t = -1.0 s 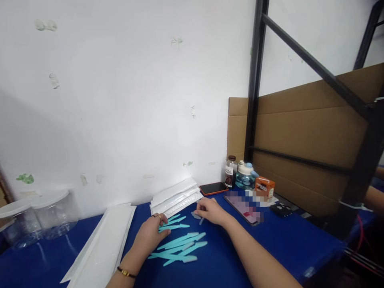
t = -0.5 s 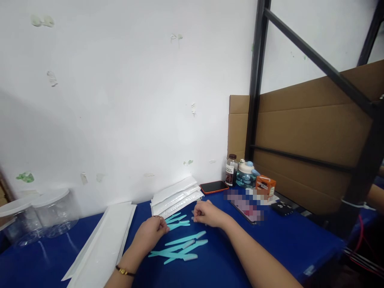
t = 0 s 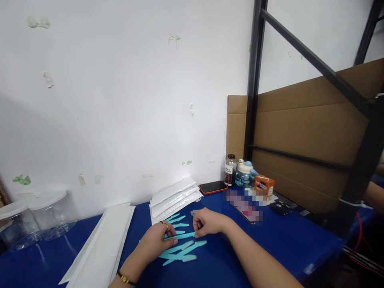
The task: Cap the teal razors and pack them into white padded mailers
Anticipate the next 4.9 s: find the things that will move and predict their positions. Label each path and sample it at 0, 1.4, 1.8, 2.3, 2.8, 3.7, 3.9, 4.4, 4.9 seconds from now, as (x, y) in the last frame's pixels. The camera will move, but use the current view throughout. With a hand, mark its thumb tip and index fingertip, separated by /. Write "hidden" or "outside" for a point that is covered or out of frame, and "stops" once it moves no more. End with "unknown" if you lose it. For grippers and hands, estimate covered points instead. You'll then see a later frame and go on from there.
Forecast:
teal razor: (185, 252) (185, 253) (178, 234) hidden hidden hidden hidden hidden hidden
teal razor: (173, 257) (173, 257) (173, 257) (169, 269) (170, 241) hidden hidden hidden hidden
teal razor: hidden hidden hidden hidden hidden hidden hidden (168, 238) (177, 237)
left hand: (176, 239)/(174, 237) (169, 237)/(168, 233) (170, 236)/(169, 240) (174, 269)/(172, 255) (170, 244)/(167, 245) (178, 231)/(172, 238) (178, 233)/(176, 239) (176, 230)/(180, 243) (180, 239)/(177, 243)
right hand: (197, 240)/(198, 235) (199, 243)/(198, 232) (196, 233)/(197, 228) (197, 241)/(195, 235) (197, 230)/(198, 230) (208, 220)/(206, 220) (209, 218)/(206, 220) (200, 224)/(199, 224) (198, 231)/(197, 229)

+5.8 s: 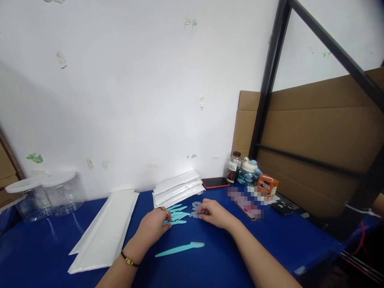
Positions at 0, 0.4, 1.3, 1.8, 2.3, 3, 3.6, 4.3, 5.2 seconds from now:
teal razor: (169, 223) (173, 228) (177, 231) (175, 241) stops
teal razor: hidden hidden hidden hidden (170, 224) (173, 225) (176, 236) stops
teal razor: hidden hidden hidden hidden hidden hidden (173, 218) (177, 231) (177, 231)
left hand: (168, 225)/(170, 222) (173, 229)/(173, 229) (178, 232)/(179, 232) (173, 227)/(173, 225) (168, 220)/(167, 227) (179, 229)/(177, 236) (169, 222)/(168, 228) (175, 225)/(175, 228) (168, 223)/(170, 225)
right hand: (201, 217)/(199, 216) (198, 225)/(196, 223) (193, 230)/(192, 228) (196, 216)/(193, 215) (197, 215)/(196, 218) (193, 228)/(191, 230) (205, 214)/(203, 216) (197, 219)/(194, 222) (197, 219)/(196, 219)

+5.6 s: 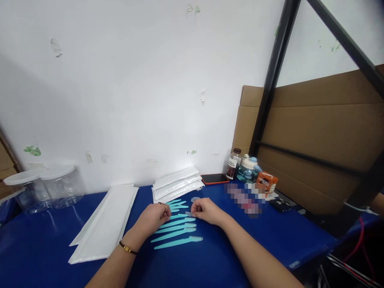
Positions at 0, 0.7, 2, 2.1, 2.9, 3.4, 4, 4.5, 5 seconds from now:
teal razor: (172, 218) (175, 218) (174, 226) stops
right hand: (195, 215)/(193, 215) (191, 219)/(189, 218) (192, 214)/(191, 216) (190, 216)/(188, 218) (197, 206)/(195, 206) (195, 210)/(194, 209) (195, 212)/(194, 210) stops

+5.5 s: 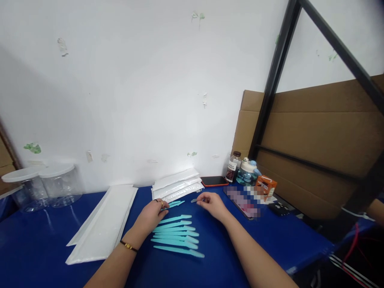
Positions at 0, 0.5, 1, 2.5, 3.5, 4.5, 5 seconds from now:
teal razor: (170, 207) (171, 210) (172, 211) (176, 215) (176, 215) hidden hidden
teal razor: hidden (171, 204) (171, 204) (170, 211) (175, 212) hidden hidden
bunch of capped teal razors: hidden hidden hidden hidden hidden (203, 202) (199, 189)
left hand: (167, 211)/(170, 210) (167, 209)/(165, 214) (167, 208)/(165, 215) (165, 211)/(167, 213) (175, 245)/(175, 205) (212, 212)/(207, 193) (121, 227)/(101, 204)
right hand: (199, 204)/(198, 203) (202, 205)/(200, 206) (198, 209)/(195, 207) (198, 205)/(193, 206) (195, 200)/(192, 197) (193, 202)/(188, 197) unknown

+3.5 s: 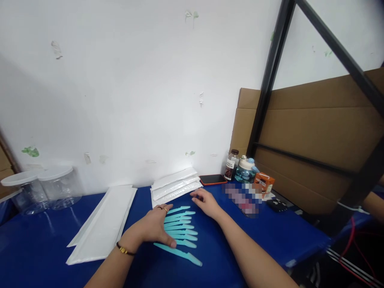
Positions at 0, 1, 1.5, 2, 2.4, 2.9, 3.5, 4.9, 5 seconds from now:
white padded mailer: (106, 224) (106, 224) (108, 226) (146, 212) (157, 208) (166, 211) (156, 213) (168, 220) (169, 221)
bunch of capped teal razors: hidden (201, 200) (196, 188) (191, 173) (179, 175) (183, 168) (169, 185) hidden hidden
left hand: (174, 242)/(173, 204) (210, 209)/(205, 191) (120, 227)/(100, 205) (142, 213)/(162, 200) (154, 208)/(168, 207) (159, 222)/(181, 207) (150, 222)/(172, 216) (163, 212)/(179, 227) (167, 212)/(182, 223)

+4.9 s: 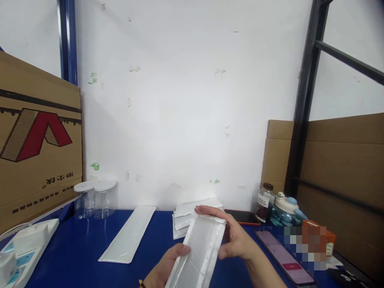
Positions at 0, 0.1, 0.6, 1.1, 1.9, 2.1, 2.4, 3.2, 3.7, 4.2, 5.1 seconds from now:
white padded mailer: (197, 256) (196, 259) (202, 219) (197, 204) stops
white padded mailer: (130, 234) (130, 234) (130, 234) (130, 234) (129, 233) (129, 239) (174, 281) (185, 232) (200, 220) (170, 233) (144, 209)
bunch of teal razors: hidden hidden hidden hidden hidden hidden hidden hidden (213, 246) (209, 239) (200, 251)
left hand: (189, 245)/(205, 270) (193, 247)/(208, 266) (177, 215)/(183, 218) (193, 220)/(184, 197) (142, 234)/(141, 220) (135, 230)/(141, 219) (168, 270)/(186, 248) (172, 232)/(187, 213) (198, 219)/(204, 215) (163, 236)/(178, 214) (151, 204)/(164, 203)
right hand: (222, 255)/(201, 210) (210, 247)/(200, 222) (225, 209)/(227, 220) (212, 200)/(212, 189) (204, 229)/(203, 201) (205, 232)/(203, 209) (201, 229)/(198, 226) (214, 229)/(216, 219) (217, 228)/(207, 230) (217, 222)/(220, 237) (212, 232)/(214, 237)

